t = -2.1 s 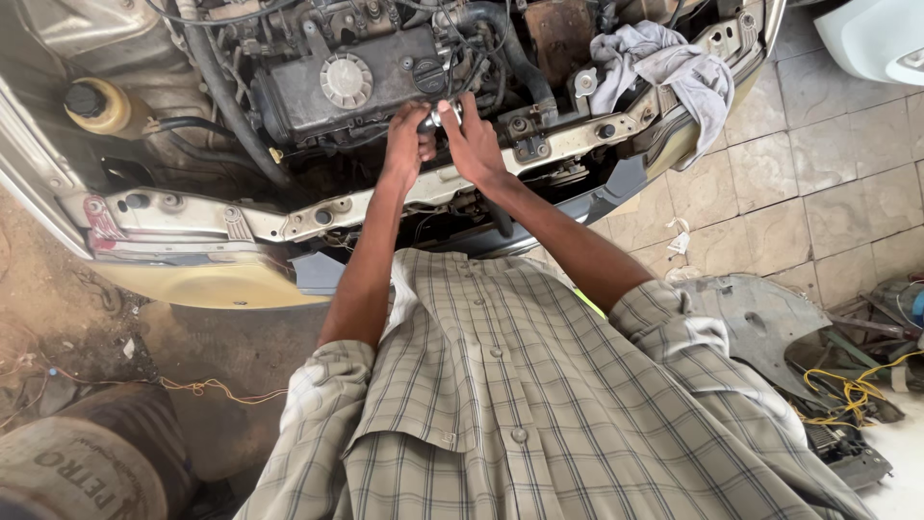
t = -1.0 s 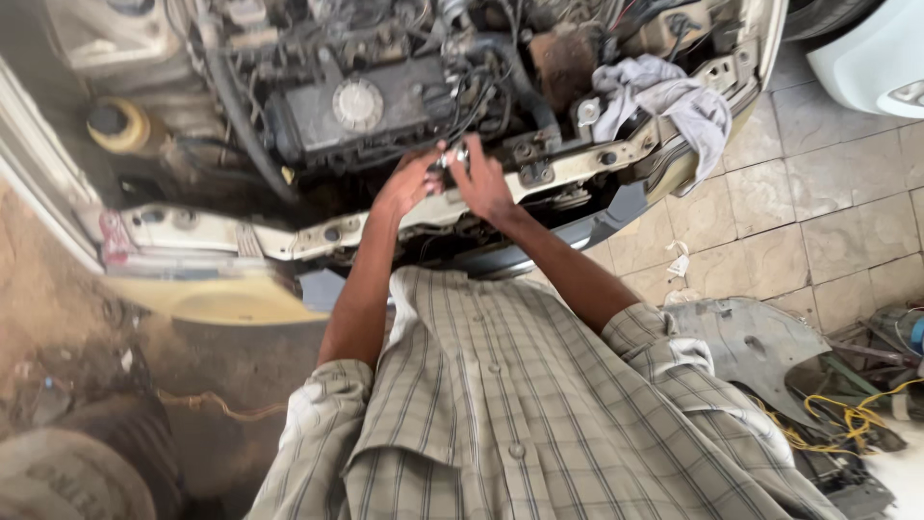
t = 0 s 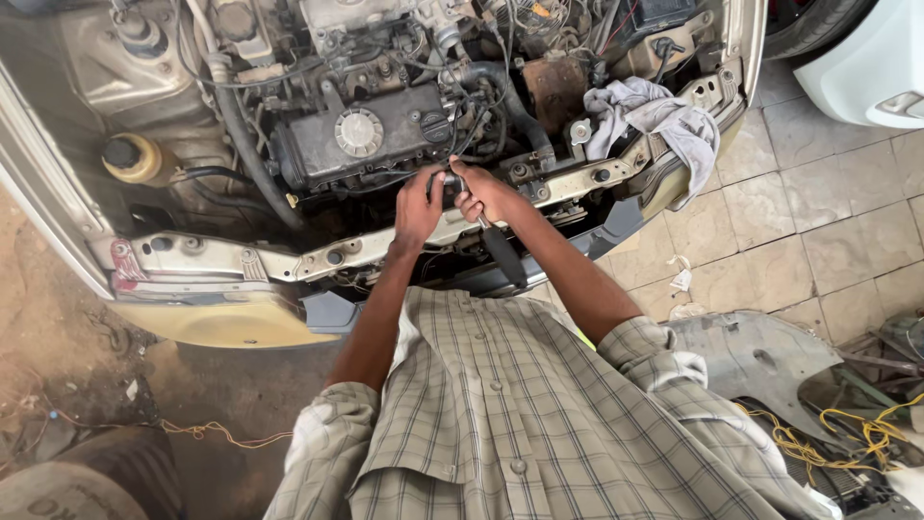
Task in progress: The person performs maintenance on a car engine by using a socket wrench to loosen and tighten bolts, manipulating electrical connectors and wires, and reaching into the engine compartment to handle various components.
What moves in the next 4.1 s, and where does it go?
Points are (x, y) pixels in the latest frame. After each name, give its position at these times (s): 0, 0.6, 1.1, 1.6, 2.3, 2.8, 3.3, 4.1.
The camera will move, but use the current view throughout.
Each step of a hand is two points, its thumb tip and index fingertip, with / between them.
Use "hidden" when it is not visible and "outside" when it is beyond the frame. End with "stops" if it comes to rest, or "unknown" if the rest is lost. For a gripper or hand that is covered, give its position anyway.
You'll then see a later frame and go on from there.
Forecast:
chrome ratchet wrench with black handle: (487, 228) (466, 236) (484, 219) (455, 240) (468, 243) (437, 199) (450, 249) (455, 251)
small black socket: (437, 183) (426, 176) (391, 182) (401, 190) (410, 201) stops
left hand: (440, 176)/(440, 167) (428, 163)/(427, 172) (365, 168)/(398, 170) (387, 178)/(391, 194) (404, 184)/(404, 200) (401, 177)/(408, 203) (409, 185)/(409, 182) (418, 194)/(415, 189)
right hand: (454, 159)/(454, 185) (450, 166)/(454, 179) (478, 180)/(470, 178) (440, 197)/(440, 176) (443, 202)/(438, 188) (435, 209)/(445, 173) (434, 199)/(438, 196) (436, 200)/(438, 191)

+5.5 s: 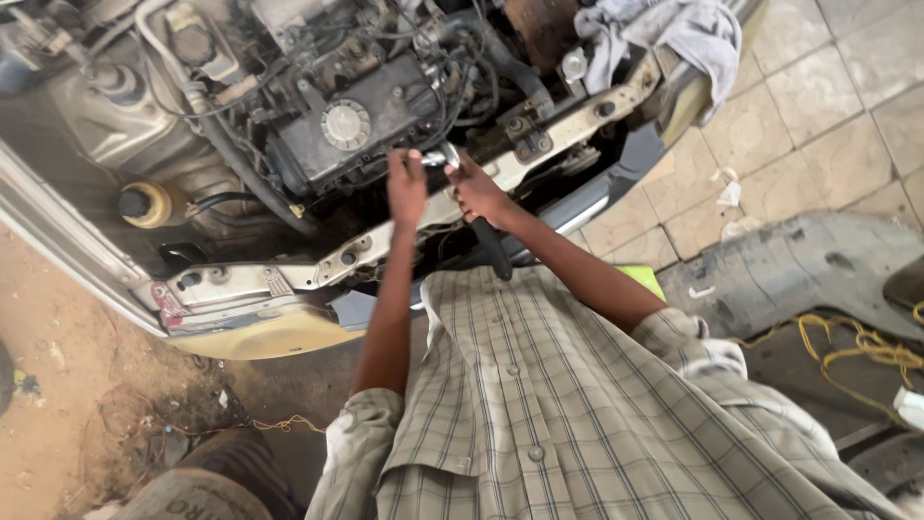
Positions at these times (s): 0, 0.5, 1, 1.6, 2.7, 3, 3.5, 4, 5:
chrome ratchet wrench with black handle: (478, 218) (454, 168) (477, 225) (460, 164) (489, 221) (484, 232) (459, 188) (484, 229) (487, 223)
small black socket: (417, 160) (421, 173) (417, 168) (417, 164) (417, 182) (422, 188) (419, 184) (415, 179) (421, 177)
left hand: (413, 149)/(413, 154) (422, 161)/(425, 170) (414, 155)/(418, 163) (418, 148)/(422, 159) (407, 170)/(423, 171) (409, 172)/(424, 172) (417, 169)/(421, 181) (419, 175)/(419, 168) (419, 166)/(422, 162)
right hand: (447, 169)/(452, 143) (455, 185)/(458, 144) (445, 181)/(452, 170) (446, 171)/(451, 126) (453, 178)/(460, 141) (445, 191)/(451, 156) (447, 193)/(449, 149) (447, 191)/(456, 165) (450, 189)/(458, 150)

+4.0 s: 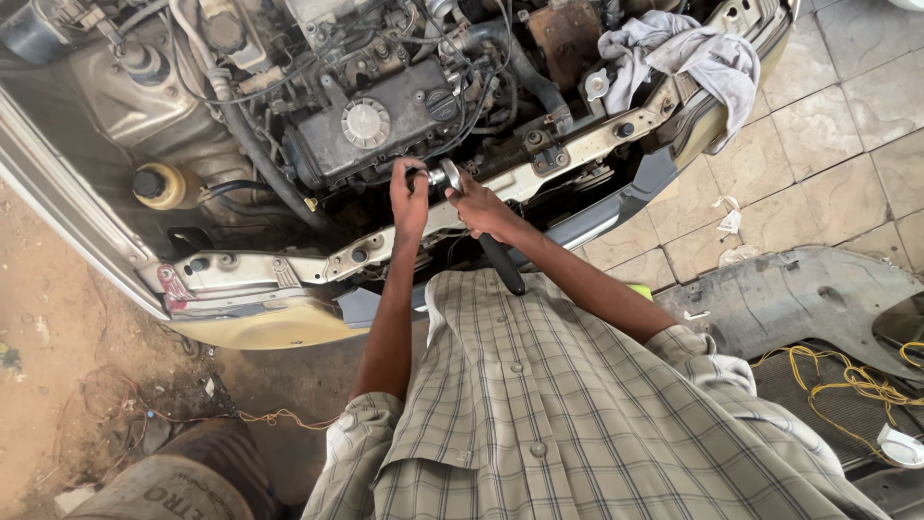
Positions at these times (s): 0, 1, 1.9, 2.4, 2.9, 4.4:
left hand: (421, 174)/(421, 167) (421, 165)/(424, 163) (442, 173)/(432, 175) (448, 172)/(436, 178) (440, 162)/(440, 176) (438, 170)/(434, 179)

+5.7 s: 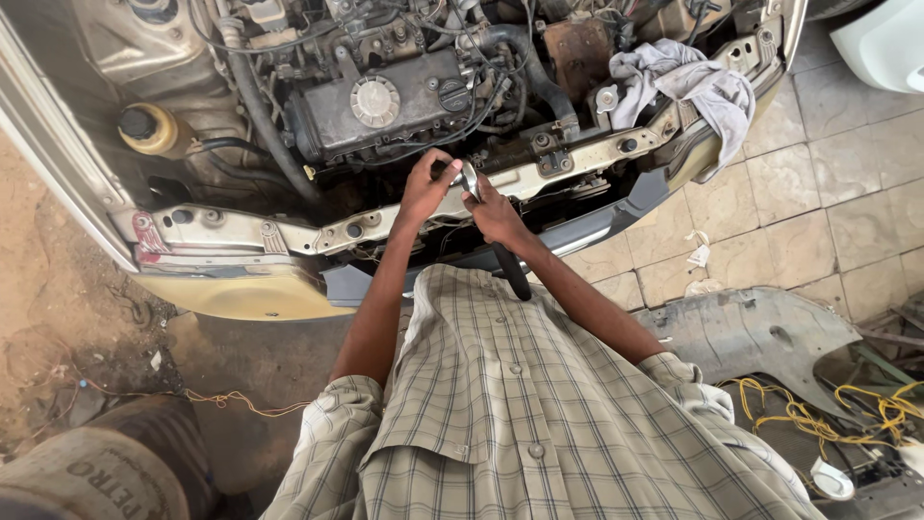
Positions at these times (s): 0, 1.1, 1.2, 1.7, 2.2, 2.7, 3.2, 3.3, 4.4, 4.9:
chrome ratchet wrench with black handle: (495, 235) (546, 245) (553, 246) (607, 216) (688, 217) (735, 107) (752, 85) stops
small black socket: (440, 170) (414, 196) (408, 203) (427, 200) (425, 189) hidden hidden hidden hidden hidden
left hand: (460, 164)/(453, 167) (427, 194)/(421, 194) (416, 194)/(416, 198) (435, 201)/(426, 193) (435, 190)/(418, 180) (505, 144)/(501, 128) (493, 133)/(490, 124) (490, 136)/(490, 122) (500, 133)/(489, 152) (504, 132)/(500, 146)
right hand: (464, 193)/(468, 184) (550, 211)/(558, 205) (555, 216)/(563, 210) (599, 187)/(603, 168) (673, 185)/(679, 165) (733, 95)/(733, 94) (725, 64)/(727, 69) (726, 58)/(728, 60) (719, 61)/(718, 66) (723, 64)/(721, 73)

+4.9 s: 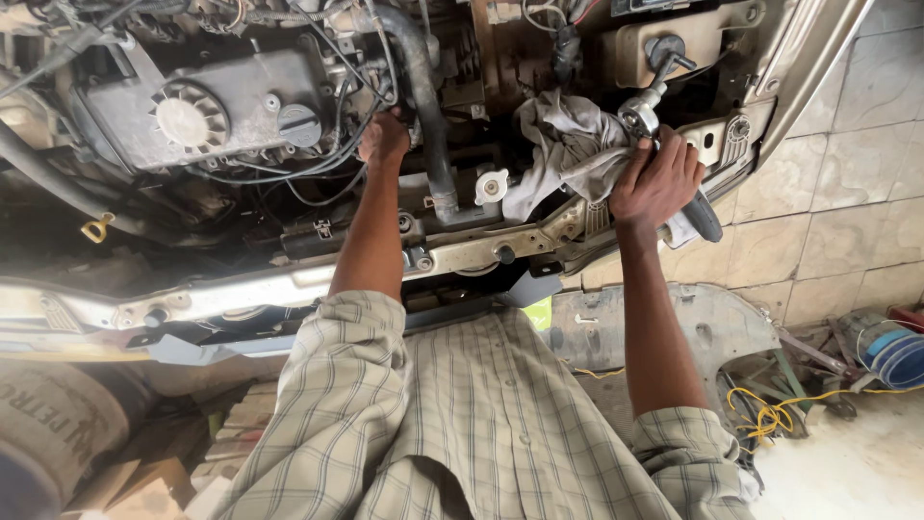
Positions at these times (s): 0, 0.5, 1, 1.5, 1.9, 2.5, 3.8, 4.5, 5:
left hand: (394, 112)/(394, 125) (393, 113)/(389, 125) (379, 108)/(368, 91) (380, 103)/(362, 82) (382, 95)/(379, 103) (404, 89)/(384, 109) (399, 82)/(370, 109) (385, 76)/(368, 98) (398, 115)/(373, 109)
right hand: (650, 139)/(656, 130) (651, 143)/(654, 138) (649, 138)/(658, 129) (648, 138)/(657, 129) (652, 140)/(661, 132) (655, 140)/(665, 131) (655, 142)/(664, 134) (659, 136)/(664, 131) (647, 148)/(675, 133)

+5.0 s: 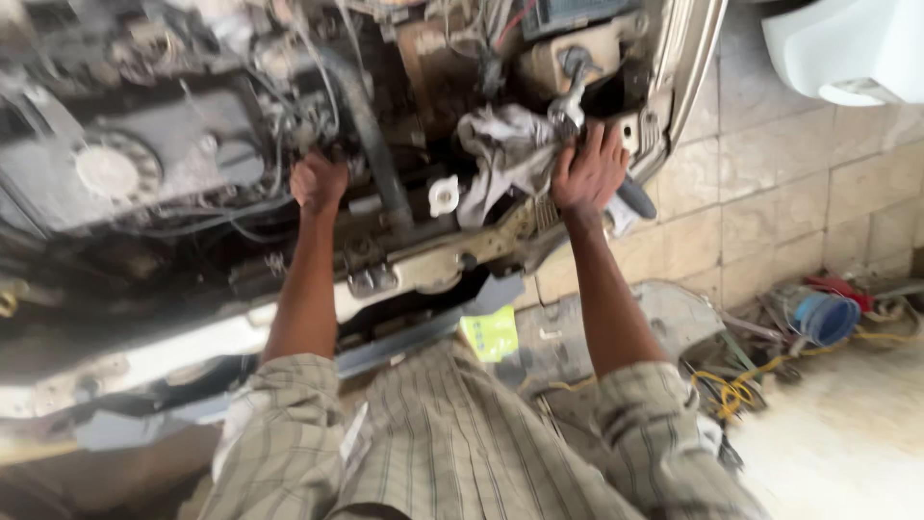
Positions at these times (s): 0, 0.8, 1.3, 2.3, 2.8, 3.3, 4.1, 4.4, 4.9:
chrome ratchet wrench with black handle: (606, 163) (577, 125) (613, 43) outside stops
left hand: (339, 147)/(313, 145) (192, 309)/(187, 310) (202, 314)/(203, 316) (198, 289)/(194, 290) stops
right hand: (573, 137)/(594, 122) (569, 127)/(585, 117) (615, 35)/(608, 58) (455, 83)/(439, 81) (351, 128)/(370, 114) (334, 120)/(360, 112) (346, 131)/(356, 128) (342, 121)/(349, 130) (345, 118)/(370, 114)

